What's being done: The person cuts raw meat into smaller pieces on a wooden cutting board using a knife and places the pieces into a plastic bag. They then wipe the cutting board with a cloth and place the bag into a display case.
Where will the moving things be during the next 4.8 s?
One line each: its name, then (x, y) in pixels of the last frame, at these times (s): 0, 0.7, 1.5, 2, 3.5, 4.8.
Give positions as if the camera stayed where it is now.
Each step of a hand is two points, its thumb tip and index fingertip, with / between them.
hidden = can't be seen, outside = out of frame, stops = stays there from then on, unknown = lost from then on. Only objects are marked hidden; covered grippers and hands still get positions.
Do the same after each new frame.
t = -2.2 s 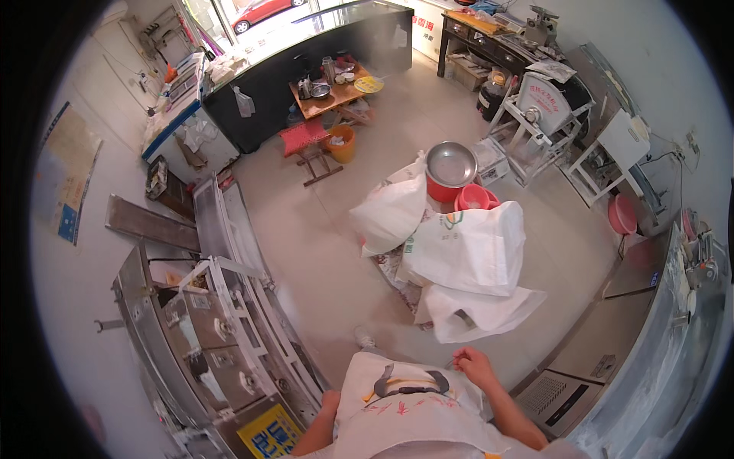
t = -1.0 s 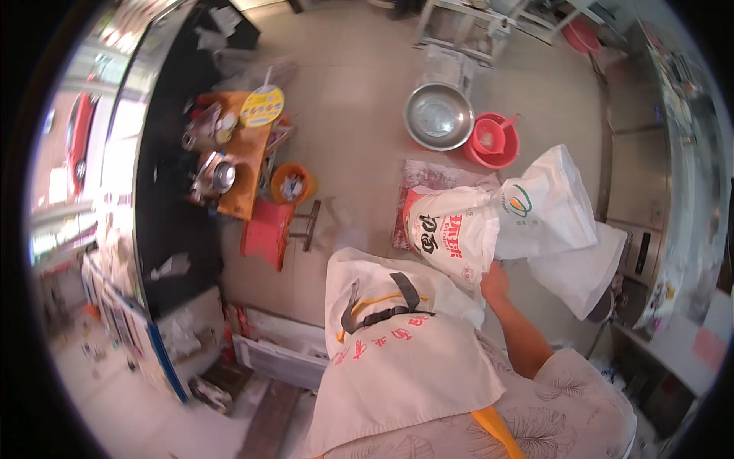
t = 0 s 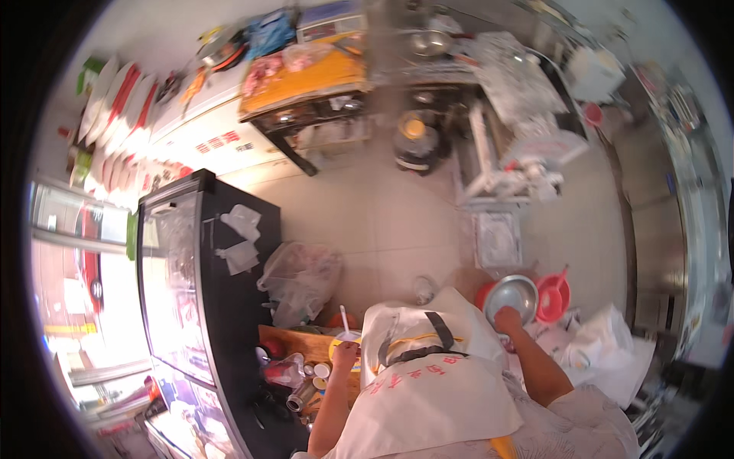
left hand: (355, 344)/(359, 345) (268, 194)/(271, 195) (296, 79)/(300, 85) (298, 76)/(300, 79) (281, 65)/(280, 71) (278, 52)/(283, 54)
right hand: (492, 315)/(497, 316) (342, 133)/(344, 133) (312, 87)/(314, 82) (305, 74)/(311, 74) (320, 51)/(322, 55) (327, 61)/(331, 55)

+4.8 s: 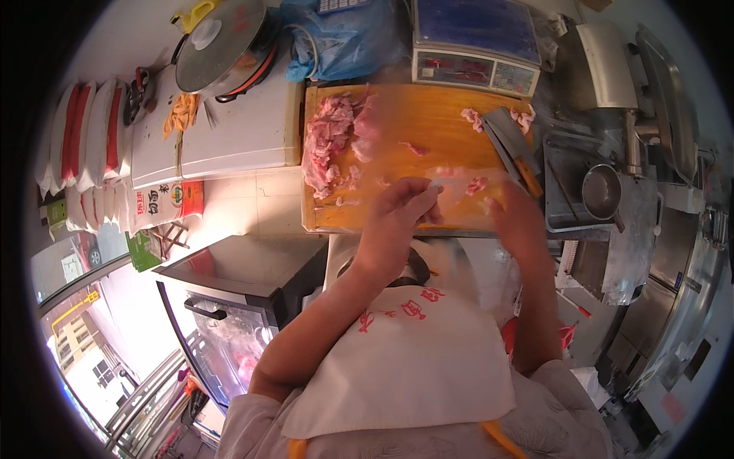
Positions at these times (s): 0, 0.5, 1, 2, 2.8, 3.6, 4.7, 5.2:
clear plastic bag with meat pieces: (468, 193) (476, 166) (476, 166) (476, 166) (479, 165) (485, 169) stops
left hand: (430, 192)/(436, 192) (371, 231)/(368, 228) (347, 228)/(344, 225) (341, 227)/(341, 226) (354, 223)/(353, 222) (334, 206)/(326, 206) (333, 214)/(328, 212) (332, 215)/(329, 213)
right hand: (495, 195)/(499, 178) (406, 210)/(409, 203) (380, 180)/(385, 177) (420, 152)/(425, 145) (501, 172)/(494, 160) (363, 193)/(358, 168) (361, 201)/(354, 185) (359, 179)/(362, 174)

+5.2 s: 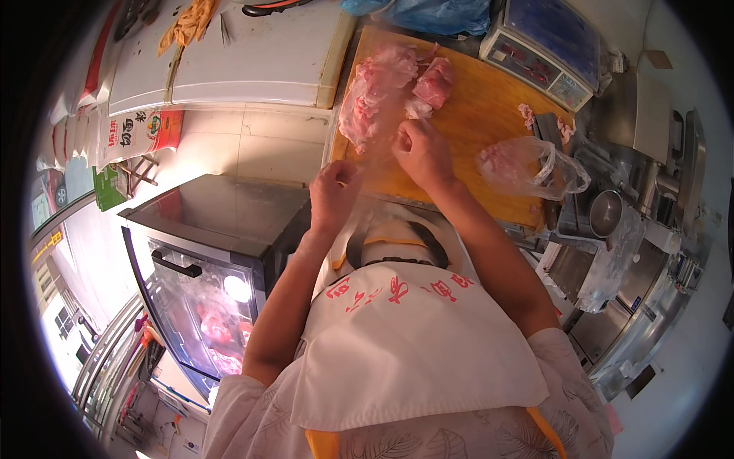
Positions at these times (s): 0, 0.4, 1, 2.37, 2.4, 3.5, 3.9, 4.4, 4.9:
small ragged meat bits: hidden hidden hidden hidden hidden (438, 163) (430, 164) (447, 176) (572, 203)
left hand: (358, 174)/(353, 170) (360, 175)/(355, 171) (359, 171)/(352, 170) (361, 172)/(354, 168) (361, 172)/(354, 168) (408, 164)/(407, 155) (401, 164)/(399, 151) (394, 153)/(402, 150) (397, 142)/(403, 140)
right hand: (398, 141)/(404, 136) (374, 157)/(379, 125) (387, 159)/(389, 150) (397, 152)/(402, 145) (397, 152)/(401, 144) (439, 164)/(446, 158) (429, 160)/(435, 157) (450, 172)/(448, 170) (587, 212)/(592, 200)

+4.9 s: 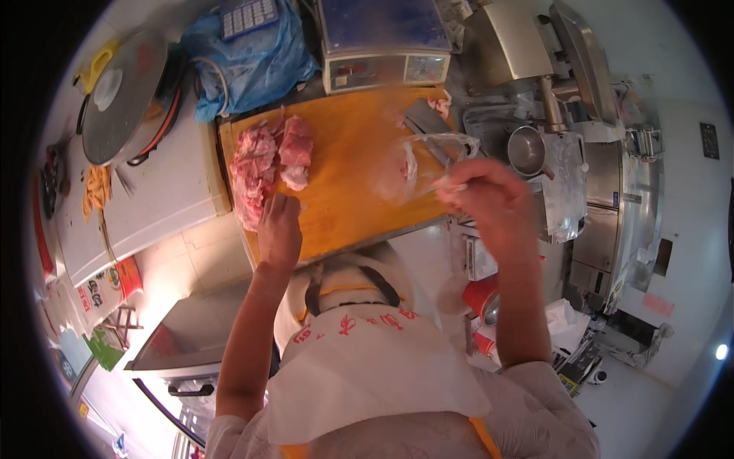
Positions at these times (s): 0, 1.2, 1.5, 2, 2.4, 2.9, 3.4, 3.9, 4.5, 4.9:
small clump of fat trimmings: (398, 118) (398, 118) (398, 118) (398, 118) (398, 118) (398, 118) (398, 118) (387, 116) (409, 103) (444, 104)
left hand: (291, 212)/(295, 207) (298, 220)/(299, 214) (299, 226)/(300, 217) (306, 230)/(306, 219) unknown
right hand: (462, 190)/(462, 175) (442, 110)/(441, 105) (446, 122)/(436, 111) (441, 109)/(443, 105) (443, 117)/(438, 110) (449, 114)/(447, 109) (449, 104)/(446, 98) (394, 125)/(383, 121) (402, 113)/(404, 108) (452, 101)/(450, 94)

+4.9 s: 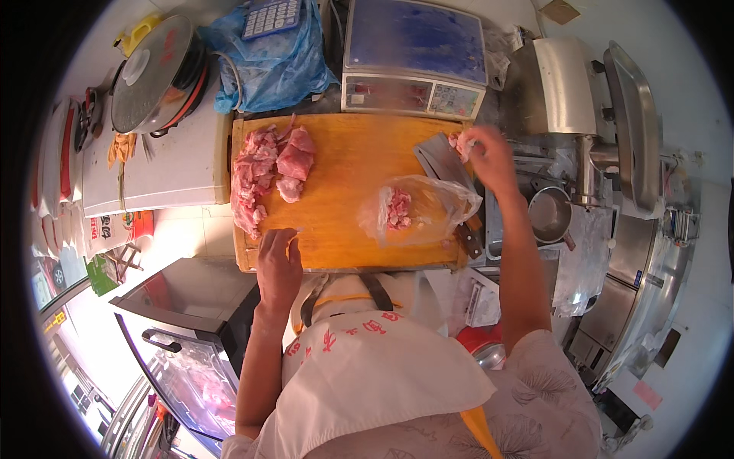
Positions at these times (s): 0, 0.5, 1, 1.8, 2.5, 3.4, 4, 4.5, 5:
pale fatty piece of meat: (290, 188) (290, 188) (290, 189) (290, 188) (290, 188) (296, 186) (296, 190) (336, 189) (339, 213)
left hand: (293, 243)/(295, 233) (283, 246)/(287, 240) (246, 225)/(239, 217) (262, 217)/(271, 212) (277, 245)/(282, 243) (276, 261)/(279, 257) (272, 252)/(276, 248) (286, 253)/(289, 250) (311, 242)/(305, 221)
right hand: (475, 141)/(473, 133) (488, 141)/(484, 133) (293, 197)/(291, 189) (291, 203)/(283, 191) (526, 134)/(524, 125) (291, 198)/(296, 185) (310, 193)/(302, 197) (348, 212)/(338, 189) (336, 239)/(340, 216)

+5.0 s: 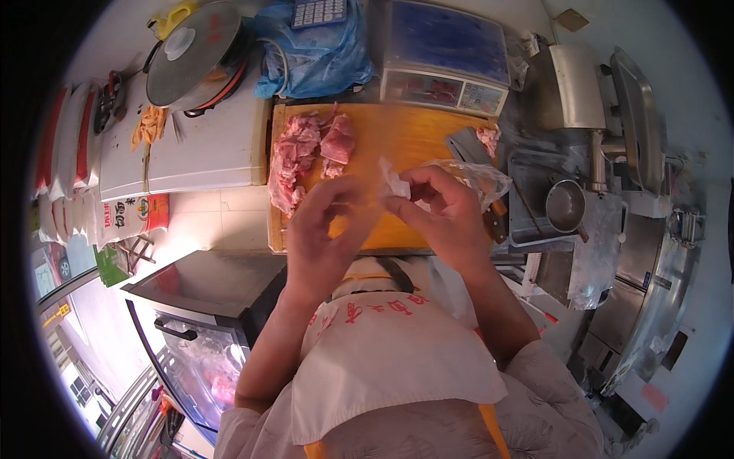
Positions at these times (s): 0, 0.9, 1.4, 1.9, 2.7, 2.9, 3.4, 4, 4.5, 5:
wooden-handled knife: (479, 166) (479, 166) (479, 166) (479, 166) (484, 170) (516, 191) (381, 237) (357, 241) (350, 235) (345, 230)
pale fatty piece of meat: (392, 184) (367, 223) (367, 221) (361, 230) (358, 220) (356, 222) (353, 220) (350, 219) (347, 218) (345, 214)
left hand: (367, 208)/(363, 188) (347, 222)/(345, 210) (350, 233)/(346, 217) (343, 233)/(340, 231) (348, 228)/(346, 231) (348, 230)/(345, 234) (342, 222)/(342, 230) (337, 224)/(338, 232) (337, 223)/(334, 229) (328, 228)/(325, 229)
right hand: (392, 204)/(396, 185) (368, 224)/(375, 219) (372, 210)/(366, 204) (364, 233)/(362, 210) (488, 198)/(494, 183) (519, 220)/(515, 211) (393, 274)/(394, 269) (355, 271)/(367, 270) (346, 268)/(357, 267) (343, 261)/(353, 260)

